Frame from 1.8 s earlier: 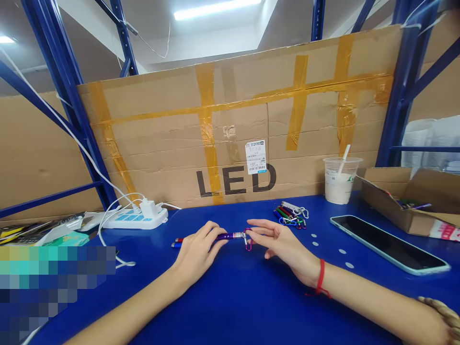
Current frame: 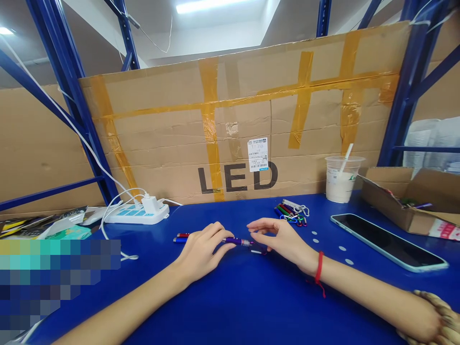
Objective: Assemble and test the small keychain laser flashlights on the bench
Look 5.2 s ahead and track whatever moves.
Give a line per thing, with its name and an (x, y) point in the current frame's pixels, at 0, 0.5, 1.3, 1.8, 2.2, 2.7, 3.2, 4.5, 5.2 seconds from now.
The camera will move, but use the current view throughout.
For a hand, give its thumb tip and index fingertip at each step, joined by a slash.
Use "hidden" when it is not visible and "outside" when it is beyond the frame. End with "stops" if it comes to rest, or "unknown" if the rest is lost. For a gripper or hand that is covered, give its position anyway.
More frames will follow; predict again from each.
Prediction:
purple keychain flashlight: (236, 241) (235, 248) (237, 250) (237, 260) (239, 257) (238, 248) (238, 243) (233, 230) (236, 244)
left hand: (233, 242)/(233, 238) (237, 249)/(227, 245) (238, 252)/(241, 247) (243, 264)/(231, 260) (239, 262)/(228, 257) (236, 253)/(232, 246) (232, 248)/(227, 247) (224, 229)/(223, 228) (234, 252)/(232, 247)
right hand: (250, 235)/(245, 229) (246, 240)/(241, 240) (242, 249)/(238, 259) (239, 248)/(256, 269) (240, 246)/(261, 267) (241, 242)/(237, 241) (248, 223)/(242, 235) (247, 229)/(239, 230) (250, 219)/(246, 237)

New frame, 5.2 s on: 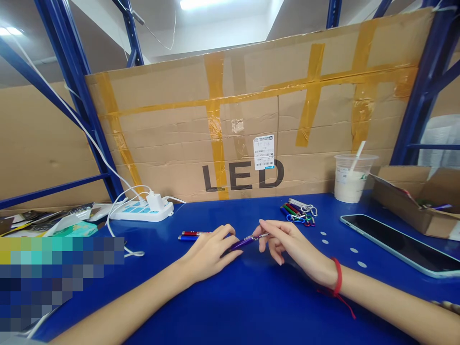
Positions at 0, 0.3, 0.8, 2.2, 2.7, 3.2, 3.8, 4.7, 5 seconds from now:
purple keychain flashlight: (243, 242) (242, 242) (243, 244) (244, 245) (247, 256) (248, 256) (245, 252) (250, 248) (254, 253)
left hand: (241, 251)/(238, 246) (237, 242)/(238, 238) (238, 244)/(241, 239) (237, 239)/(231, 246) (248, 260)/(236, 265) (247, 261)/(239, 261) (248, 258)/(229, 258) (236, 239)/(234, 243) (236, 239)/(234, 242)
right hand: (258, 217)/(254, 237) (251, 236)/(245, 235) (259, 250)/(250, 246) (262, 256)/(246, 253) (267, 253)/(249, 254) (252, 259)/(240, 257) (248, 251)/(238, 254) (248, 250)/(247, 258) (245, 256)/(249, 260)

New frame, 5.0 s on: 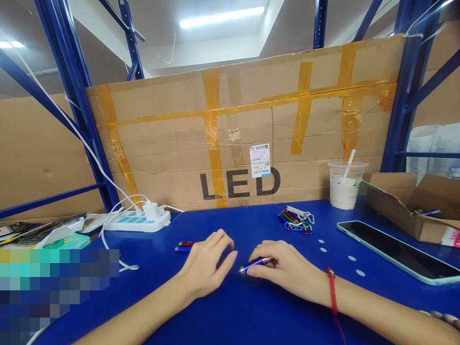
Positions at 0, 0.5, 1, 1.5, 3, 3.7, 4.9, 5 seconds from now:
purple keychain flashlight: (253, 265) (252, 258) (253, 253) (254, 256) (255, 250) stops
left hand: (234, 249)/(232, 253) (235, 251)/(233, 255) (234, 252)/(234, 255) (234, 251)/(235, 253) (222, 233)/(236, 232) (220, 231)/(233, 233) (224, 233)/(235, 239) (224, 234)/(237, 240)
right hand: (244, 267)/(248, 271) (244, 265)/(247, 268) (247, 257)/(243, 257) (245, 263)/(245, 259) (249, 256)/(245, 254) (245, 258)/(247, 257) stops

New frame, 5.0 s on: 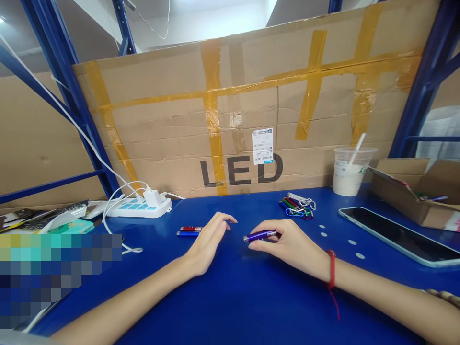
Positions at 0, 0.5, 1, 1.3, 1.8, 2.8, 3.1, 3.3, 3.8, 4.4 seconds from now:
left hand: (225, 219)/(237, 225) (227, 222)/(240, 227) (227, 222)/(239, 227) (227, 222)/(239, 228) (228, 224)/(241, 229) (231, 229)/(244, 231) (231, 229)/(244, 231) (231, 228)/(244, 231) (231, 227)/(242, 231) (237, 241)/(241, 237)
right hand: (247, 243)/(247, 242) (247, 241)/(249, 242) (248, 240)/(247, 241) (248, 243)/(245, 241) (249, 236)/(245, 240) (247, 242)/(247, 240) (247, 240)/(249, 245) (248, 237)/(248, 239) stops

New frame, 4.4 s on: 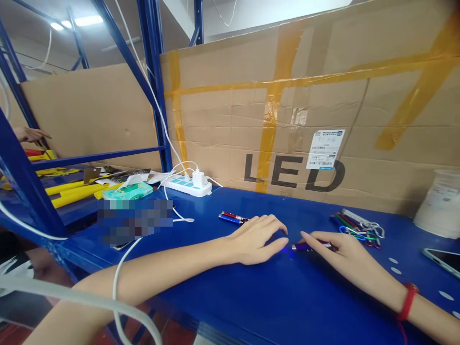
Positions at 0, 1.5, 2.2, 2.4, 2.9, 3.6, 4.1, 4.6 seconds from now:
purple keychain flashlight: (305, 246) (320, 225) (336, 219) (339, 218) hidden hidden (354, 223) (354, 223)
red keychain flashlight: (231, 216) (242, 219) (237, 216) (237, 216) (238, 216) (274, 212) (288, 234) (291, 239)
left hand: (289, 240)/(290, 237) (249, 217)/(237, 209) (234, 210)/(226, 208) (230, 208)/(228, 210) (230, 210)/(231, 212) (267, 208)/(266, 207) (284, 230)/(281, 230) (289, 242)/(279, 235)
right hand: (301, 237)/(300, 250) (318, 226)/(303, 217) (324, 231)/(326, 224) (323, 231)/(325, 222) (323, 224)/(314, 216) (306, 232)/(297, 215) (300, 240)/(284, 229) (302, 238)/(285, 235)

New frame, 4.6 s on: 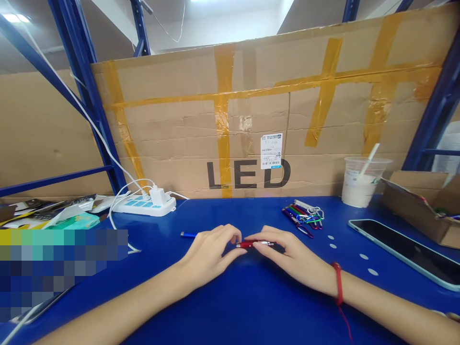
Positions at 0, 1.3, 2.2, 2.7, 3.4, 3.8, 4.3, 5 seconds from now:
red keychain flashlight: (249, 244) (266, 228) (268, 234) (268, 242) (263, 245) (263, 243) stops
left hand: (245, 248)/(238, 243) (239, 240)/(239, 231) (218, 225)/(232, 216) (220, 222)/(245, 218) stops
right hand: (255, 242)/(242, 241) (263, 226)/(259, 232) (262, 233)/(255, 233) (256, 244)/(254, 246) (255, 241)/(249, 248) (254, 240)/(250, 247) (253, 242)/(249, 241) (254, 242)/(246, 241)

